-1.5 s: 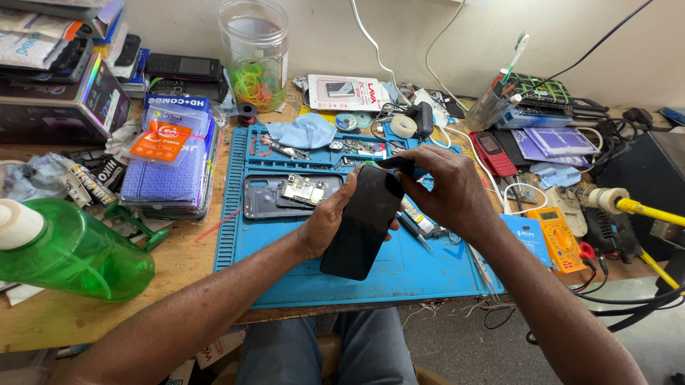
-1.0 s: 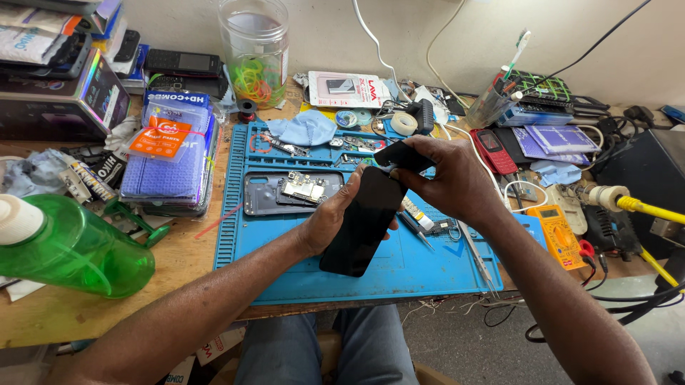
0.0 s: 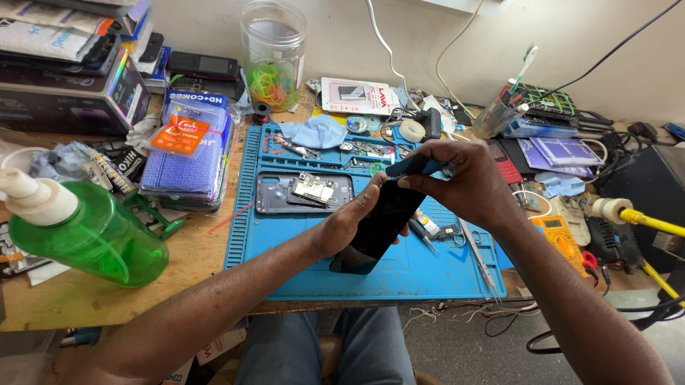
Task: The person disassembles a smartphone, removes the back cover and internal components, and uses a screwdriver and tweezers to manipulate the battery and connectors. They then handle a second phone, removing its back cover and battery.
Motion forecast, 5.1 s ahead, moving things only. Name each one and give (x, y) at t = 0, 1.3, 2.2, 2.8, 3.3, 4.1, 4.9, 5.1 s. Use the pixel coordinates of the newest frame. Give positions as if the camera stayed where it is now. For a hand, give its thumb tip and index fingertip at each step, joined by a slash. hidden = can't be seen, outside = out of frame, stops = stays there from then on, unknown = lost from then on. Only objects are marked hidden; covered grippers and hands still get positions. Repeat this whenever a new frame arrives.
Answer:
phone display panel (black front, silver back): (377, 225) (379, 230) (380, 229) (385, 235) (386, 232) (388, 222) (393, 240) (393, 242)
thin black pry card: (411, 167) (404, 177) (440, 186) (439, 209) (434, 210) (407, 234) (442, 235) (444, 236)
left hand: (372, 182)/(411, 195) (375, 190)/(409, 185) (374, 195)/(413, 189) (375, 201)/(409, 192) (370, 194)/(413, 192) (375, 182)/(413, 185) (386, 213)/(430, 217) (386, 218)/(428, 222)
right hand: (404, 182)/(405, 166) (403, 190)/(401, 183) (432, 200)/(432, 188) (415, 223)/(418, 215) (411, 221)/(415, 211) (395, 235)/(397, 230) (435, 237)/(437, 226) (434, 239)/(435, 228)

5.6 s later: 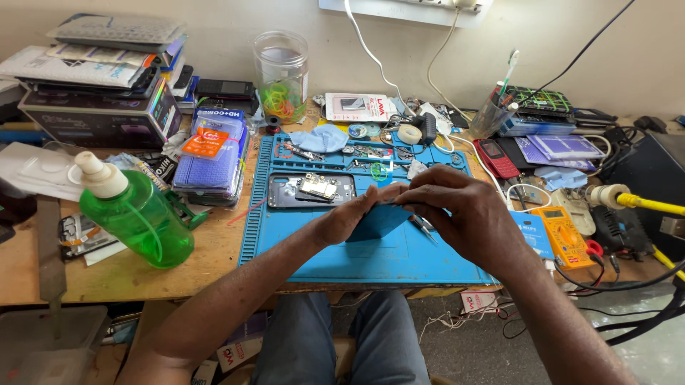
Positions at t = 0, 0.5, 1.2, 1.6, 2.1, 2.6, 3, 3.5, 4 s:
phone display panel (black front, silver back): (378, 221) (370, 223) (367, 234) (397, 188) (362, 239) (379, 215) stops
thin black pry card: (412, 204) hidden hidden hidden hidden hidden hidden hidden (408, 223)
left hand: (374, 186)/(409, 190) (362, 188)/(409, 206) (381, 197)/(402, 195) (386, 179)/(418, 167) (370, 181)/(411, 172) (382, 226)/(409, 177) (374, 229)/(411, 184) (369, 233)/(410, 183) (379, 220)/(408, 182)
right hand: (410, 212)/(401, 199) (393, 210)/(379, 196) (382, 230)/(376, 222) (374, 258)/(382, 258) (394, 239)/(388, 237) (420, 193)/(417, 181) (435, 187)/(427, 177) (428, 186)/(421, 177) (437, 210)/(431, 204)

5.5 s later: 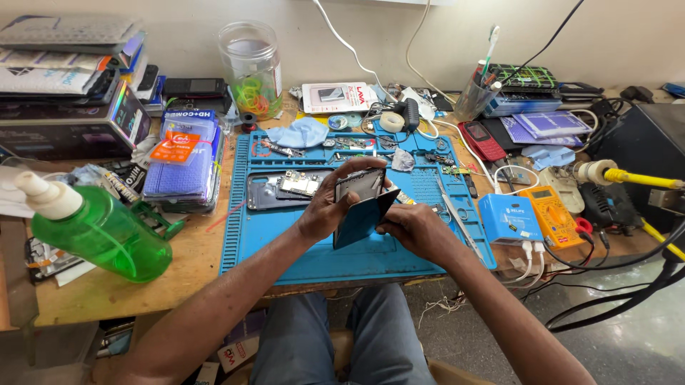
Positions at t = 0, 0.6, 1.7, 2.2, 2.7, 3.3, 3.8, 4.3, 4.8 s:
phone display panel (black front, silver back): (364, 219) (343, 229) (344, 203) (356, 205) (388, 200) (384, 205) (370, 212) (338, 206) (336, 234)
phone frame with grey inner plate: (359, 190) (347, 193) (325, 178) (312, 175) (313, 168) (312, 166) (302, 166) stops
left hand: (352, 203)/(381, 166) (371, 234)/(362, 155) (327, 209)/(337, 140) (298, 185)/(308, 126) (271, 159)/(284, 117) (252, 151)/(276, 118) (246, 150)/(286, 123) stops
right hand: (380, 232)/(385, 227) (390, 237)/(418, 180) (350, 234)/(368, 184) (356, 232)/(381, 182) (376, 225)/(413, 172) (390, 216)/(398, 188) (388, 233)/(376, 218) (353, 211)/(365, 170) (388, 193)/(391, 171)

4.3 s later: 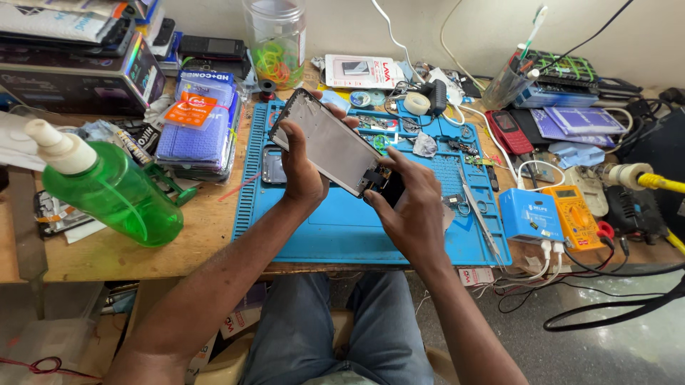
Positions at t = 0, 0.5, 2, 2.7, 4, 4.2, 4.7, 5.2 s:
phone display panel (black front, silver back): (398, 192) (393, 223) stops
phone frame with grey inner plate: (327, 143) (328, 142) (320, 143) (344, 165) (353, 180) (353, 182) (355, 183) (365, 187)
left hand: (283, 124)/(319, 97) (281, 121)/(318, 95) (257, 110)/(315, 96) (282, 122)/(349, 114) (311, 124)/(374, 139) (307, 121)/(372, 138) (312, 122)/(374, 136) (327, 127)/(375, 131)
right hand: (376, 197)/(396, 155) (415, 183)/(421, 159) (366, 168)/(368, 165) (365, 155)/(377, 154) (376, 129)/(375, 126) (408, 131)/(406, 128) (474, 182)/(475, 163) (378, 147)/(376, 133)

